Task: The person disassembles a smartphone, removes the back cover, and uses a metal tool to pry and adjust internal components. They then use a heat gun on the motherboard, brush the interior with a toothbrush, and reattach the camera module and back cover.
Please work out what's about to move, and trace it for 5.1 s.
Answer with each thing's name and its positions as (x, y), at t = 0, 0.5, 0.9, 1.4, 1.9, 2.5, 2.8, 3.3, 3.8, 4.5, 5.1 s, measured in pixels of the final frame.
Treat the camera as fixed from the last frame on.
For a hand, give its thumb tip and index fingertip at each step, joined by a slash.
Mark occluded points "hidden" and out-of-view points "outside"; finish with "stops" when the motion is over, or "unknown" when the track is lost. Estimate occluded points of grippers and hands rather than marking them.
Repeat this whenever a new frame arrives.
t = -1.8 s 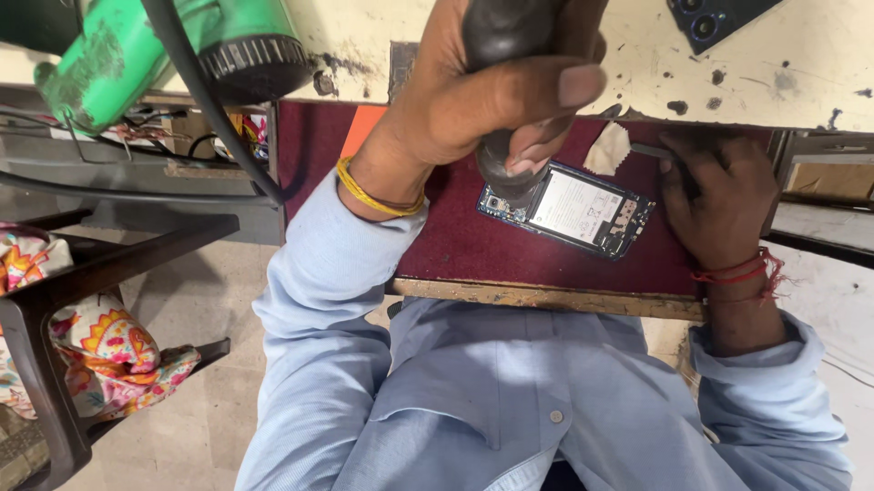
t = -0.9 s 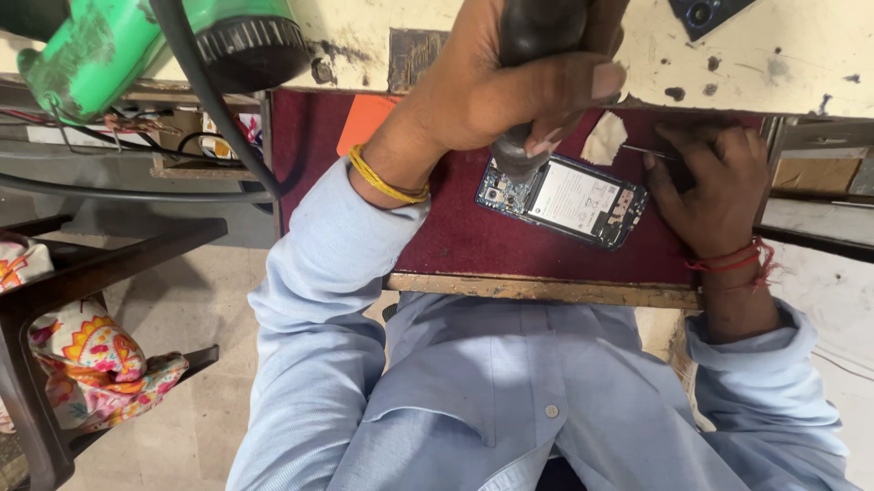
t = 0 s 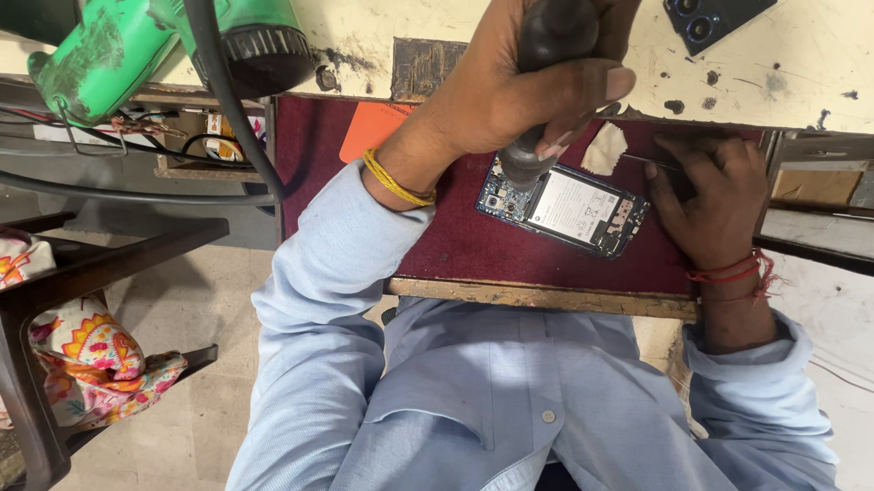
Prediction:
left hand: (621, 79)/(590, 89) (618, 79)/(587, 91) (619, 81)/(587, 92) (628, 75)/(583, 84) (627, 75)/(576, 86) (622, 70)/(578, 86) (620, 66)/(579, 80) (619, 63)/(576, 81) (617, 66)/(571, 82) (626, 74)/(582, 87) (624, 90)/(574, 97)

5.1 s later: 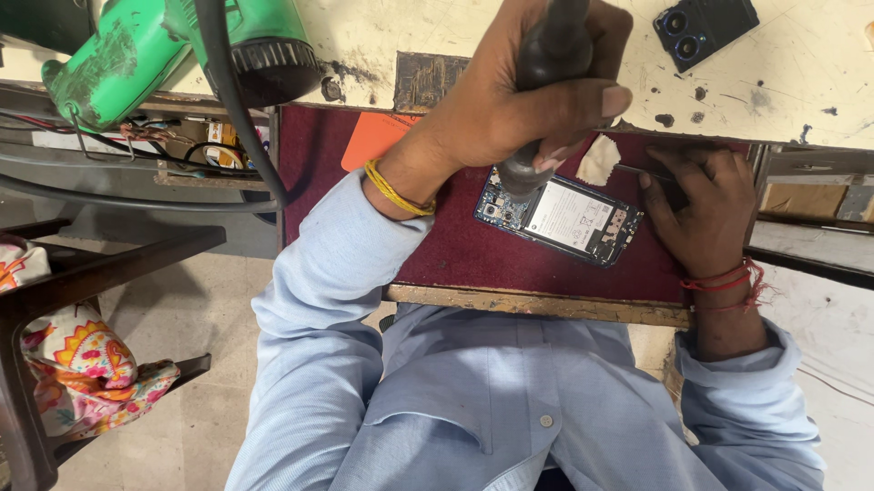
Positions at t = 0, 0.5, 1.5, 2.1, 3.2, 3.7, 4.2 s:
black hot air gun handpiece: (544, 98) (542, 98) (530, 91) (534, 77) hidden hidden hidden
left hand: (616, 103)/(569, 109) (616, 101)/(566, 109) (607, 89)/(560, 100) (614, 73)/(575, 85) unknown
right hand: (650, 180)/(656, 157) (648, 180)/(656, 158) (649, 181)/(657, 158) (651, 180)/(660, 159) (656, 132)/(670, 108) (675, 146)/(682, 132) (645, 176)/(655, 154)

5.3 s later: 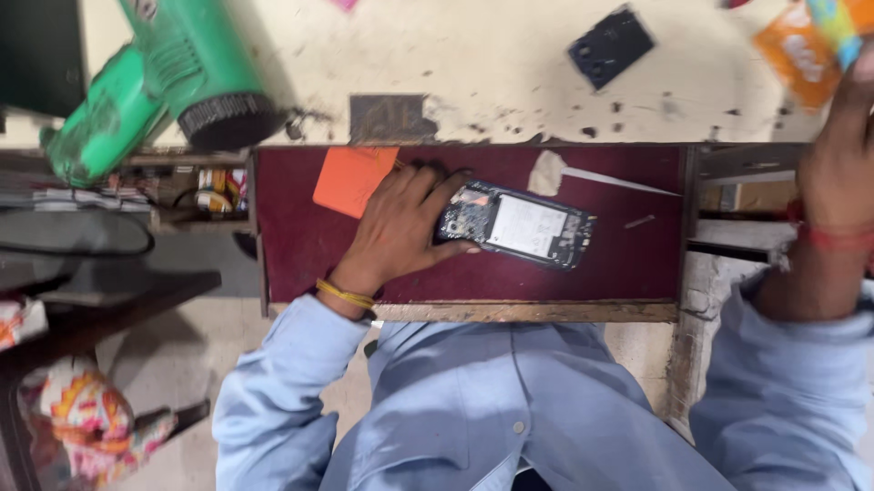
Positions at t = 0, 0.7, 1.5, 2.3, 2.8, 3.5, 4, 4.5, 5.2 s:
blue and yellow-green toothbrush: (836, 30) (558, 198) (549, 203) (549, 205) (548, 198) (547, 201) (561, 198) (553, 202) (552, 207)
right hand: (835, 108)/(836, 78) (582, 188)/(602, 180) (576, 198)/(591, 185) (575, 196)/(592, 187) (573, 191)/(591, 187) (572, 193)/(591, 191) (582, 187)/(596, 178) (571, 191)/(588, 184) (572, 199)/(593, 194)

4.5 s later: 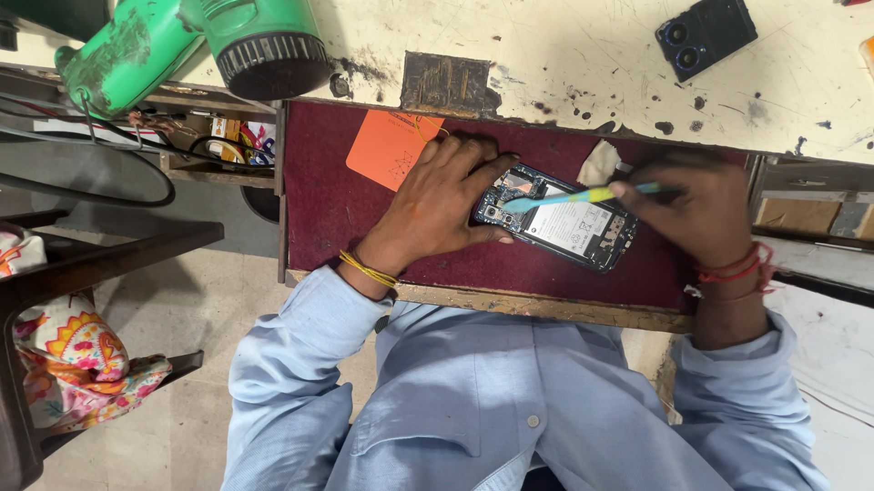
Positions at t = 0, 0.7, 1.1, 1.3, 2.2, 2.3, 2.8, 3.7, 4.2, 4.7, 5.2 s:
blue and yellow-green toothbrush: (590, 195) (587, 200) (590, 196) (589, 198) (584, 198) (596, 189) (602, 178) (588, 186) stops
right hand: (612, 186)/(630, 181) (611, 195)/(632, 191) (612, 194)/(632, 191) (610, 197)/(634, 192) (611, 196)/(629, 191) (617, 183)/(636, 177) (625, 173)/(648, 175) (617, 188)/(636, 182) (610, 184)/(628, 180) (611, 185)/(638, 187) (611, 186)/(633, 188)

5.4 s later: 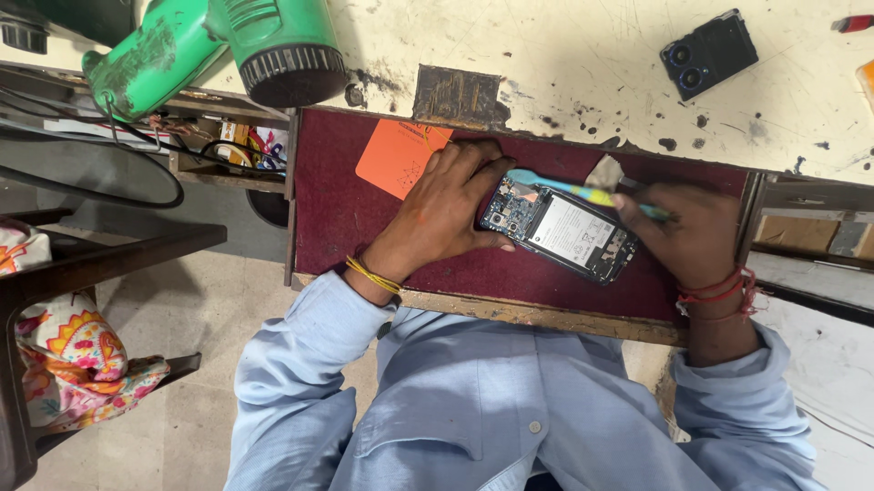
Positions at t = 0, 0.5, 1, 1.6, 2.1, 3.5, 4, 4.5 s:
blue and yellow-green toothbrush: (591, 194) (580, 216) (578, 213) (586, 208) (607, 200) (581, 204) (579, 206) (586, 204)
right hand: (614, 199)/(638, 205) (606, 218)/(624, 221) (601, 217)/(621, 222) (611, 213)/(632, 218) (638, 196)/(654, 191) (605, 191)/(618, 183) (606, 193)/(624, 194) (614, 191)/(631, 189)

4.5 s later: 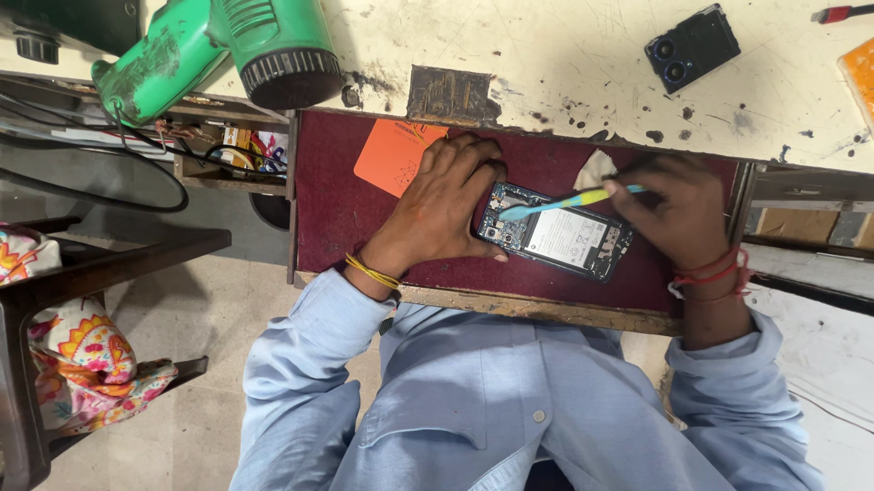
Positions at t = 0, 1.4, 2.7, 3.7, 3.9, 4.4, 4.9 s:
opened blue smartphone: (556, 230) (553, 227) (552, 239) (564, 247) (571, 243) (574, 250) (577, 252)
blue and yellow-green toothbrush: (582, 199) (656, 181) stops
left hand: (500, 261)/(503, 174) (502, 254)/(513, 172) (546, 244)/(544, 217) (558, 253)/(554, 219) (552, 252)/(557, 216) (557, 263)/(564, 214) (562, 264)/(570, 221)
right hand: (609, 186)/(626, 184) (601, 212)/(608, 191) (568, 231)/(566, 203) (571, 230)/(580, 211) (581, 224)/(583, 201) (563, 239)/(577, 206) (569, 240)/(582, 207)

